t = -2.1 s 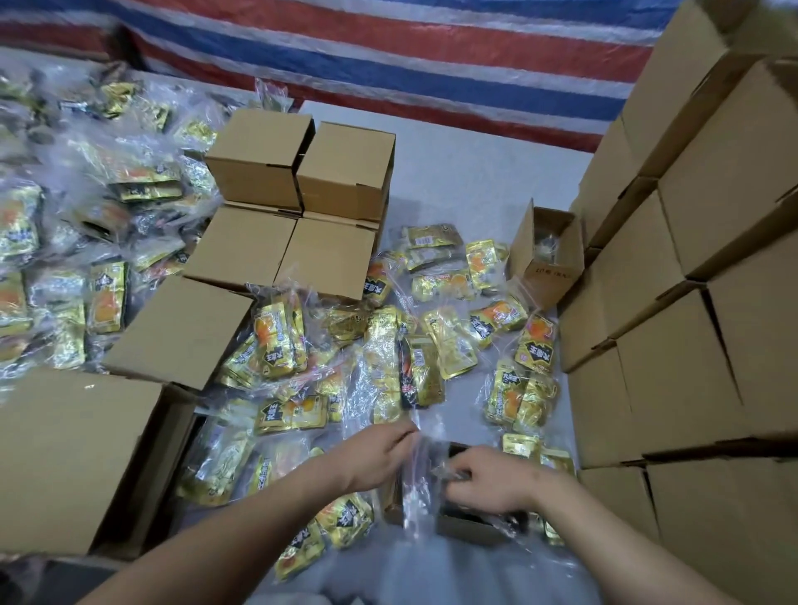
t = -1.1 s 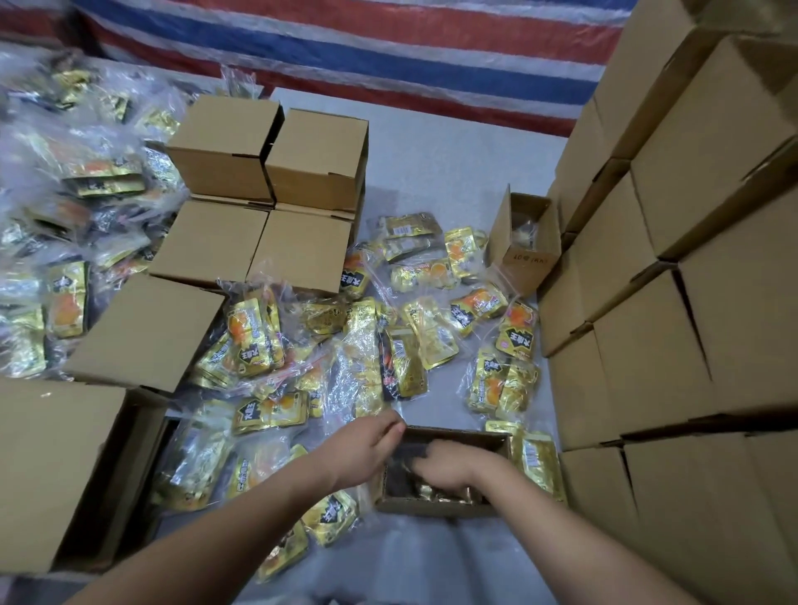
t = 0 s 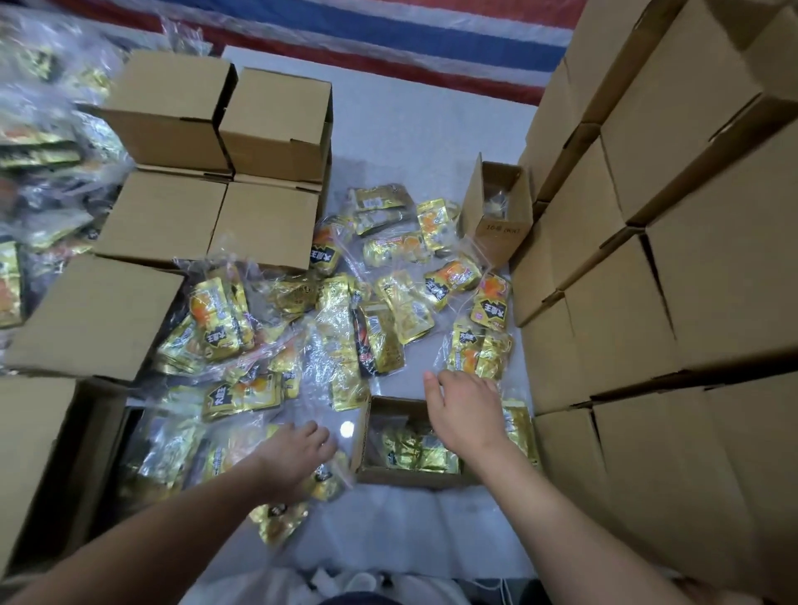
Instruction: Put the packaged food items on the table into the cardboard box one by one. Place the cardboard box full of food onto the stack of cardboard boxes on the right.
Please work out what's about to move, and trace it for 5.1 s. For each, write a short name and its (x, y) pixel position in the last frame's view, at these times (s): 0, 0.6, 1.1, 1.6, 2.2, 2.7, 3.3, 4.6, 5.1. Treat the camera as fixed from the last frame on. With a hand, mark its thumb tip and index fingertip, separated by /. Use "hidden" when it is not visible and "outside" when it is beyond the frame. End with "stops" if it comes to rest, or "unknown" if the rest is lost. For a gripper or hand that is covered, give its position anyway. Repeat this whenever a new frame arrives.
small open cardboard box: (418, 443) (422, 432) (437, 429) (437, 429) (417, 443) (423, 432) (426, 429) (527, 324) (500, 294)
clear bag of gold snack packets: (297, 496) (304, 435) (384, 235) (521, 243) (421, 402) (393, 431) (392, 424) (508, 281) (508, 281)
clear bag of gold and orange snack packets: (471, 292) (471, 292) (471, 292) (471, 292) (471, 292) (471, 292) (471, 292) (471, 292) (432, 292)
left hand: (309, 483)/(332, 439) (322, 426)/(330, 402) (399, 160)/(393, 188) (465, 175)/(499, 197) (394, 378)/(398, 380) (387, 378)/(391, 390) (385, 376)/(393, 386) unknown
right hand: (430, 372)/(440, 395) (438, 377)/(442, 404) (424, 220)/(395, 219) (538, 238)/(470, 229) (426, 423)/(403, 381) (387, 453)/(386, 411) (386, 428)/(385, 438) (565, 331)/(565, 313) (530, 310)/(534, 293)

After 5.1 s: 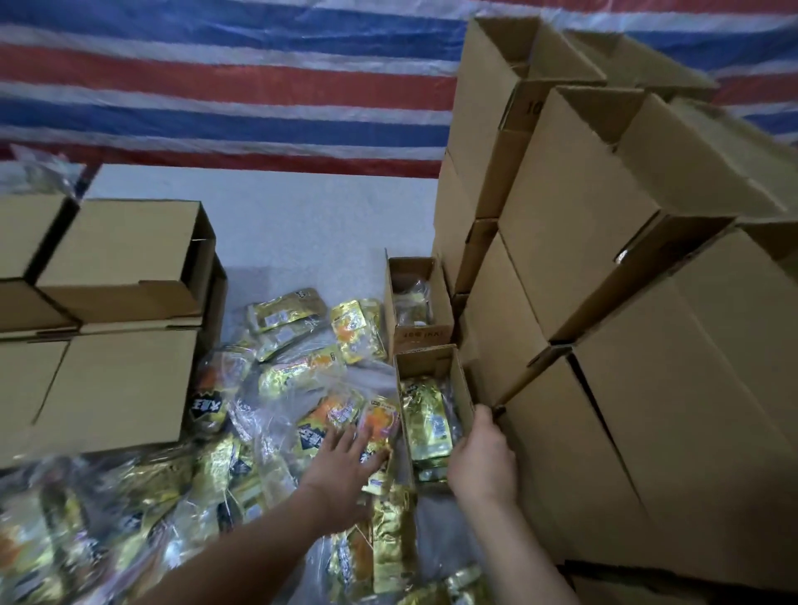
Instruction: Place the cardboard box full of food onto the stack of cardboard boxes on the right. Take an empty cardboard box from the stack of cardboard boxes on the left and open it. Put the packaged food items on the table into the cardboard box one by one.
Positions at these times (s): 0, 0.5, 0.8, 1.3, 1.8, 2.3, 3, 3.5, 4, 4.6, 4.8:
small open cardboard box: (434, 418) (450, 405) (444, 401) (448, 409) stops
clear bag of gold snack packets: (374, 543) (374, 543) (374, 543) (374, 543) (374, 543) (374, 543) (374, 543) (374, 543) (344, 583) (316, 583) (302, 549)
left hand: (378, 503)/(389, 439) (367, 498)/(376, 444) (349, 503)/(359, 450) (78, 477)/(88, 447) outside outside outside (315, 565)/(369, 533) (363, 533)/(378, 530) (372, 480)/(381, 486) (275, 405)/(343, 403)
right hand: (470, 438)/(473, 411) (411, 434)/(422, 420) (411, 436)/(433, 417) (258, 441)/(271, 409) outside/(64, 578) outside outside outside (404, 571)/(403, 599) (386, 499)/(394, 454) (292, 487)/(321, 426)

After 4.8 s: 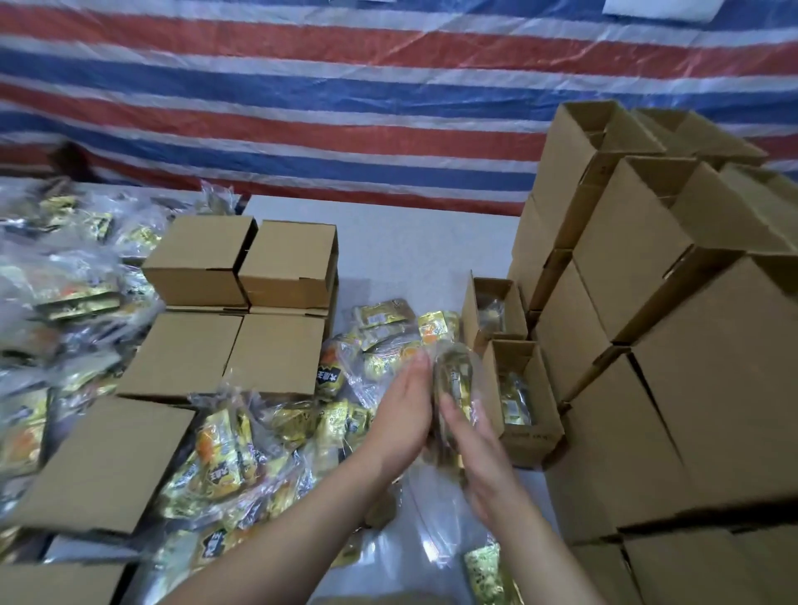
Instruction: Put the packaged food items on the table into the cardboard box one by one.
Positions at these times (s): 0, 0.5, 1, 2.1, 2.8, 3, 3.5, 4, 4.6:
small open cardboard box: (380, 600) (380, 600) outside (397, 603) (410, 602) (410, 602) (410, 602) (410, 602) outside
clear bag of gold snack packets: (454, 412) (468, 433) outside outside outside outside outside outside hidden
clear bag of gold and black snack packets: (380, 501) (380, 501) (380, 501) (380, 501) (371, 497) (370, 495) (404, 432) (444, 414) (400, 601)
left hand: (424, 347)/(453, 364) (362, 395)/(371, 383) (333, 581)/outside (367, 536)/(355, 560) (350, 488)/(397, 458) (347, 497)/(397, 454) (403, 439)/(381, 421) (432, 361)/(434, 404) (375, 577)/(373, 557)
right hand: (434, 395)/(440, 375) (443, 423)/(427, 415) outside/(346, 571) (387, 598)/(386, 599) (455, 487)/(443, 493) (461, 489)/(448, 494) (448, 447)/(443, 443) (451, 386)/(426, 377) outside/(392, 585)

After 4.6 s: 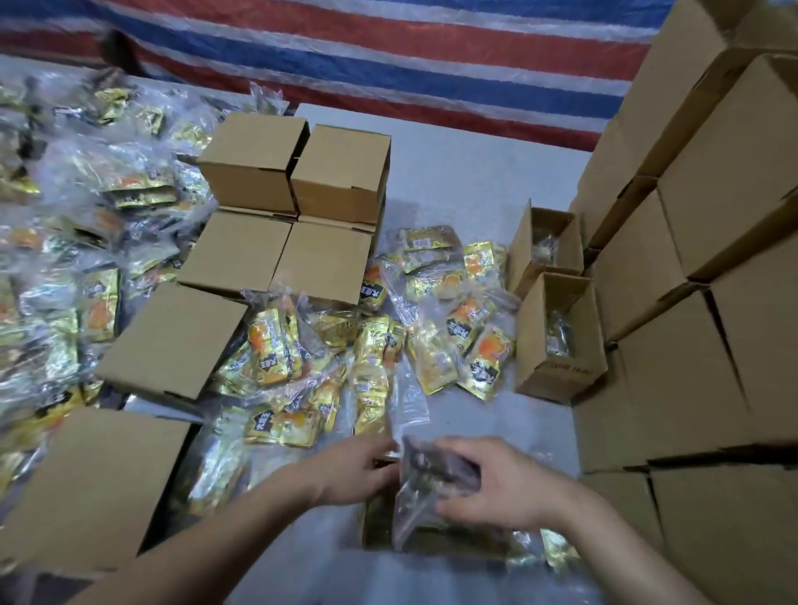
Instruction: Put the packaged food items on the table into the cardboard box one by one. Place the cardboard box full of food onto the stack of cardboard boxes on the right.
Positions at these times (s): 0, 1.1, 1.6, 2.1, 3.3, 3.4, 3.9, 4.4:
small open cardboard box: (430, 518) (439, 482) (440, 488) (487, 462) (577, 451) (575, 447) (568, 439) (565, 418)
clear bag of gold and black snack packets: (433, 483) (399, 487) (572, 440) stops
clear bag of gold snack packets: (546, 546) (546, 546) (546, 546) (546, 546) (461, 470) (459, 469) (457, 467) (437, 446)
left hand: (409, 462)/(406, 449) (409, 439)/(399, 456) (415, 438)/(408, 456) (440, 369)/(433, 366) (408, 470)/(439, 437) (407, 467)/(441, 434) (430, 466)/(439, 420) (276, 336)/(270, 313)
right hand: (430, 506)/(427, 468) (424, 489)/(423, 487) (447, 453)/(441, 417) (518, 445)/(513, 451) (617, 473)/(624, 464) (610, 472)/(620, 461) (601, 459)/(625, 423) (401, 348)/(402, 328)

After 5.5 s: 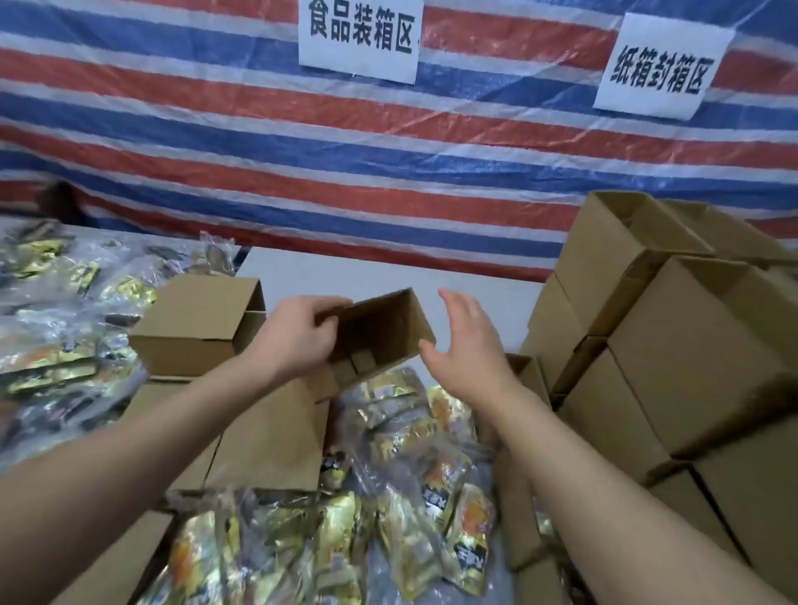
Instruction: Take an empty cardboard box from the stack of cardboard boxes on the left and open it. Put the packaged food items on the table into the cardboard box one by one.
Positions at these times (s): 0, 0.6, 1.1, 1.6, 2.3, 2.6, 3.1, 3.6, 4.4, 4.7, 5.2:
small open cardboard box: (364, 343) outside outside outside outside outside outside outside outside outside outside
clear bag of gold snack packets: outside outside outside outside (469, 527) (548, 543) (561, 591) outside outside outside outside
left hand: (333, 316)/(351, 300) outside outside outside (486, 589)/(450, 505) (566, 499)/(521, 482) (575, 545)/(575, 571) outside outside outside outside
right hand: (420, 337)/(439, 286) outside outside outside (505, 586)/(500, 554) (576, 516)/(492, 458) (554, 564)/(520, 506) outside/(527, 556) outside outside outside

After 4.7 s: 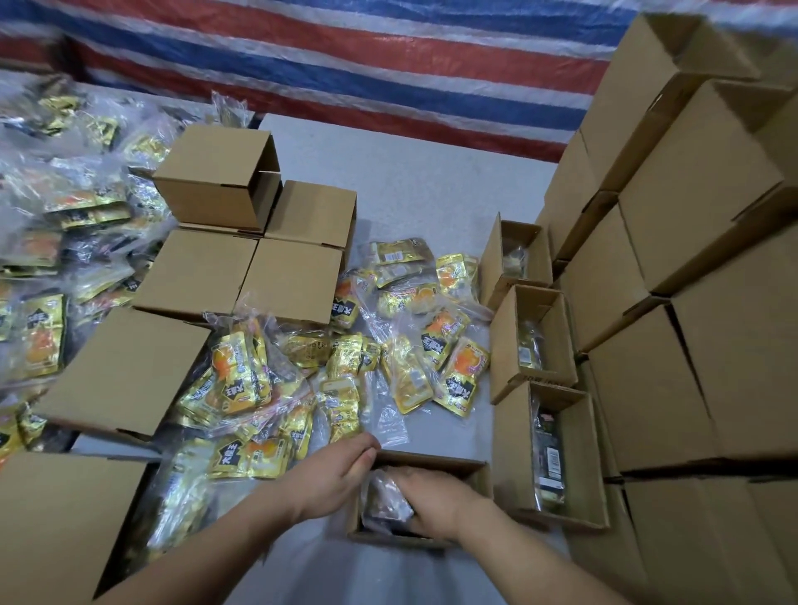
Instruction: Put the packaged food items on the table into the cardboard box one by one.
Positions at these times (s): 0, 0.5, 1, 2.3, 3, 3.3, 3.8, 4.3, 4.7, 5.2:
small open cardboard box: (421, 499) (416, 519) (433, 511) (450, 496) (440, 492) (427, 500) (424, 499) (423, 500) (435, 485) (435, 485)
clear bag of gold snack packets: (389, 501) (363, 510) (383, 513) (450, 493) (445, 490) (429, 496) (416, 493) stops
clear bag of gold snack packets: (347, 380) (347, 380) (347, 380) (347, 380) (347, 380) (347, 380) (353, 371) (357, 388) (405, 315) (461, 311)
left hand: (376, 448)/(378, 461) (383, 455)/(379, 467) (388, 452)/(377, 463) (400, 445)/(388, 453) (384, 446)/(377, 451) (372, 439)/(359, 457) (335, 417)/(387, 407) (347, 388)/(364, 388) (399, 341)/(393, 324) (436, 239)/(461, 266)
right hand: (397, 517)/(379, 469) (372, 513)/(375, 485) (455, 501)/(444, 487) (387, 487)/(382, 482) (369, 504)/(371, 483) (377, 475)/(376, 487) (446, 408)/(438, 415) (440, 442)/(441, 464) (438, 372)/(442, 354) (514, 274)/(441, 278)

